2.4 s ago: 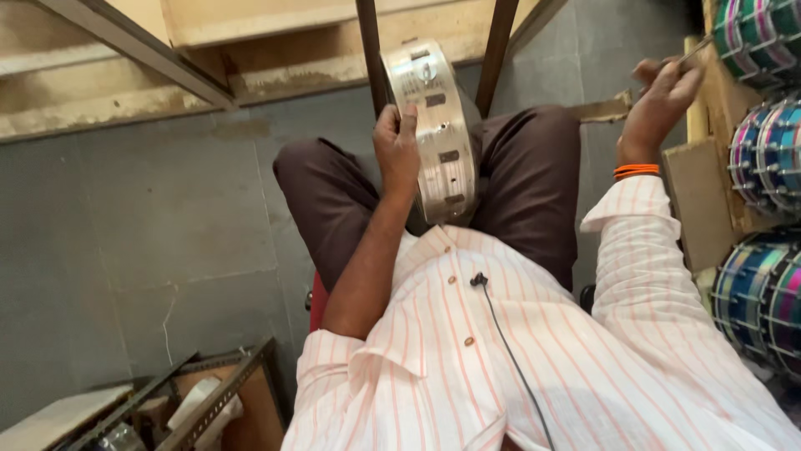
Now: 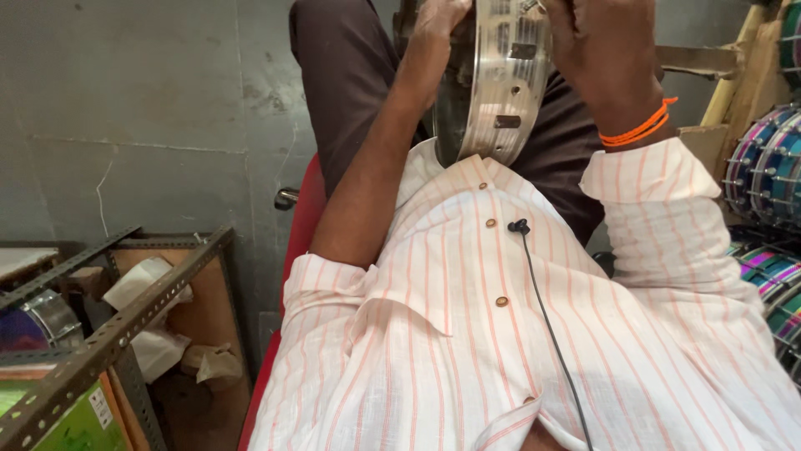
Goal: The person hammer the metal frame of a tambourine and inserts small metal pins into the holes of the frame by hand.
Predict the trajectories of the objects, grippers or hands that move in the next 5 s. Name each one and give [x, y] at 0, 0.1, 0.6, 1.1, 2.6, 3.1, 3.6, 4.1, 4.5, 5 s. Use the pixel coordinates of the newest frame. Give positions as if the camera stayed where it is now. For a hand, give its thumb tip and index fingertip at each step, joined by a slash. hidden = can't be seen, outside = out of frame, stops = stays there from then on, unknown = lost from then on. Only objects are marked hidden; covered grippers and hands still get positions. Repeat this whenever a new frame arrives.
round metal tambourine frame: [494, 69] [497, 68] [494, 68] [461, 59] [482, 89] [480, 45] [489, 58] [480, 73] [482, 72] [484, 66]
metal-handled hammer: hidden hidden hidden hidden hidden hidden [773, 102] [588, 87] [593, 77] [547, 76]
thin steel punch rod: [536, 6] [537, 4] [530, 11] [492, 69] [483, 94] [477, 71] [469, 46] [485, 37] [492, 41] [490, 47]
left hand: outside [466, 6]/outside [481, 34]/[486, 10] [474, 102]/[464, 72] [494, 95]/[487, 93] [490, 54]/[479, 51] [495, 51]/[478, 56] [501, 42]/[482, 46] [508, 44]/[488, 49] [506, 54]/[490, 51]
right hand: [557, 6]/[565, 0] [558, 4]/outside [548, 24]/[549, 11] [497, 65]/[495, 63] outside [655, 87]/[698, 75] [769, 104]/[723, 119] [595, 137]/[605, 128] [604, 125]/[612, 125] [578, 121]/[595, 126]

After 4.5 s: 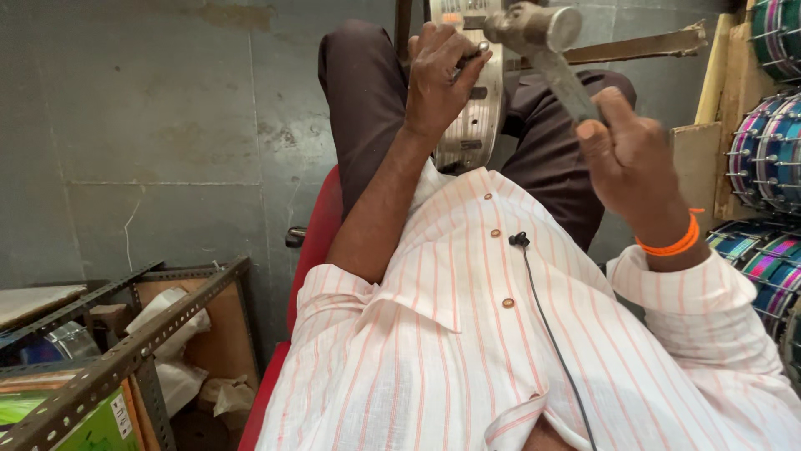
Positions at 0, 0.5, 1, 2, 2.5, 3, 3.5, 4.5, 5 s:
metal-handled hammer: [559, 73] [522, 76] [546, 58] [532, 57] [540, 55] outside outside outside hidden
thin steel punch rod: [476, 53] [474, 58] [472, 63] [475, 60] [468, 67] [479, 80] [476, 77] hidden hidden
left hand: [490, 54]/[472, 60] [489, 64]/[474, 62] [489, 60]/[482, 50] [491, 62]/[474, 59] [486, 61]/[473, 54] [493, 78]/[484, 74] [495, 77]/[486, 59] [488, 95]/[477, 102] [458, 14]/[457, 24]
right hand: [582, 121]/[590, 121] [559, 120]/[577, 124] [568, 121]/[573, 125] [592, 105]/[607, 95] [572, 106]/[588, 103] outside [491, 29]/[497, 24] [414, 22]/[437, 19] outside/[435, 8]

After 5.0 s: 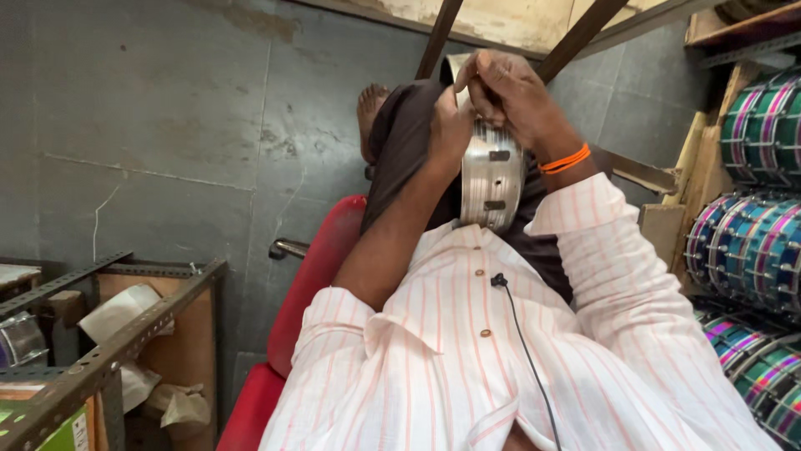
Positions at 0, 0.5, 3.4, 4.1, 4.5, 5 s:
round metal tambourine frame: [488, 148] [485, 142] hidden [497, 161] stops
thin steel punch rod: hidden hidden [517, 132] [538, 133] [516, 129] [529, 134]
right hand: [485, 52]/[463, 87] [485, 93]/[477, 109] [530, 134]/[544, 141] [557, 144]/[556, 134] [531, 141]/[529, 133] [539, 142]/[546, 135]

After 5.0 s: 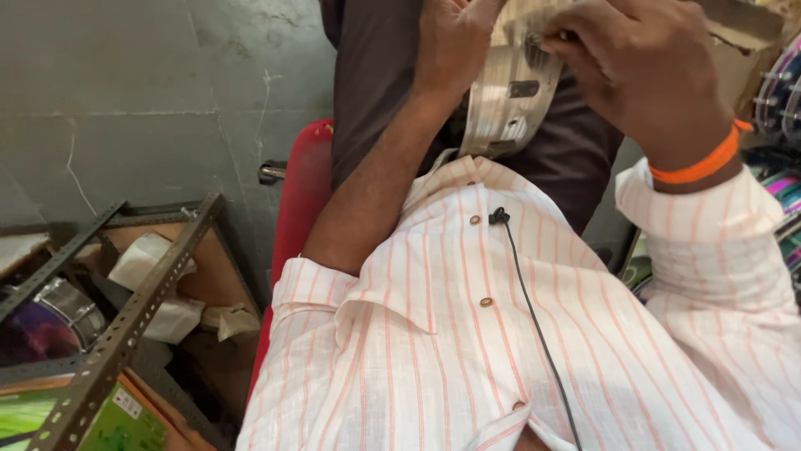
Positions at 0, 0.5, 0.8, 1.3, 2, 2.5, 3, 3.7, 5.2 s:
round metal tambourine frame: [511, 73] [511, 76] [514, 67] [504, 59] [504, 62] [504, 67] [513, 50] [511, 58] [497, 79]
thin steel punch rod: [551, 38] [554, 41] [556, 44] [529, 32] [536, 31] [541, 30] hidden hidden hidden
left hand: outside/[475, 33] outside/[482, 16] outside outside/[485, 10] outside outside outside outside [494, 33]/[508, 37]
right hand: [566, 50]/[578, 38] [547, 22]/[560, 10] [546, 46]/[560, 37] [529, 43]/[542, 21] [530, 25]/[554, 14] [567, 26]/[574, 30] [491, 27]/outside [631, 24]/[621, 29] outside

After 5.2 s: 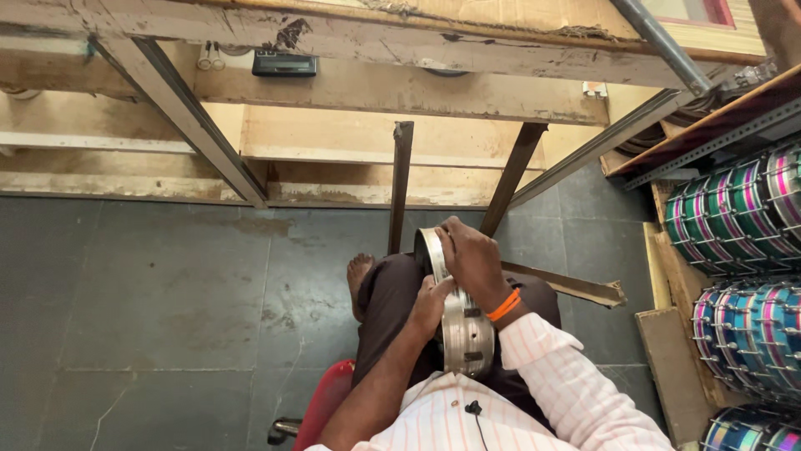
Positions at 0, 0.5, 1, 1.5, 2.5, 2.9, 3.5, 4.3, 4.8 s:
round metal tambourine frame: [458, 301] [453, 304] [450, 294] [449, 278] [461, 287] [467, 280] [465, 273] [459, 267] [460, 268]
small metal pin: hidden hidden hidden hidden hidden hidden [543, 183] [475, 261] [470, 265]
left hand: [454, 279]/[464, 282] [452, 268]/[460, 267] [440, 257]/[437, 262] [434, 237]/[437, 252] [420, 278]/[430, 248] [420, 273]/[429, 272] [443, 270]/[445, 273] [449, 267]/[454, 272] [451, 270]/[453, 276]
right hand: [438, 228]/[447, 231] [458, 258]/[459, 258] [470, 283]/[463, 278] [456, 270]/[457, 265] [484, 198]/[477, 182] [552, 70]/[548, 49] [542, 200]/[530, 178] [475, 265]/[473, 253] [475, 265]/[471, 256]

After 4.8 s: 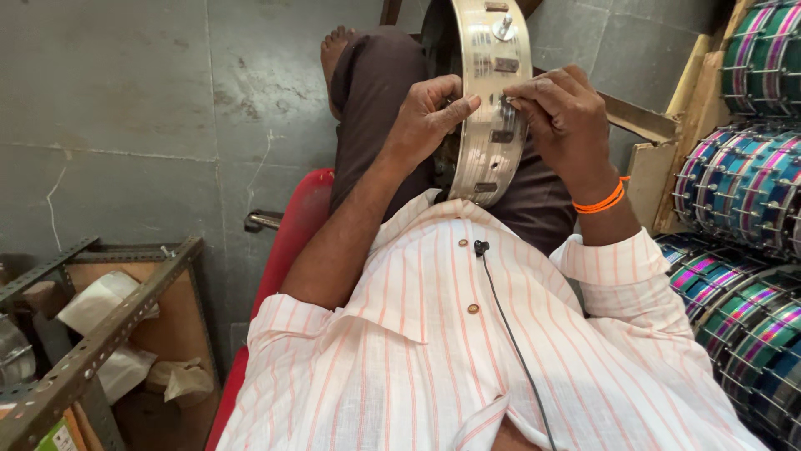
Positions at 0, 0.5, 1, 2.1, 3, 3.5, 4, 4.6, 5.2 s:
round metal tambourine frame: [486, 100] [468, 126] [479, 59] [474, 73] [469, 104] [475, 109] [479, 115] [481, 125] [481, 112]
left hand: [476, 103]/[475, 111] [463, 122]/[463, 129] [462, 44]/[460, 63] [464, 82]/[470, 74] [449, 3]/[455, 11] [439, 84]/[435, 90] [469, 153]/[464, 158] [473, 100]/[452, 136] [477, 128]/[465, 146]
right hand: [515, 101]/[514, 86] outside outside [514, 155]/[534, 116] [496, 179]/[513, 132] [482, 182]/[528, 113] [493, 159]/[531, 103] [485, 196]/[531, 129] [501, 170]/[535, 119]

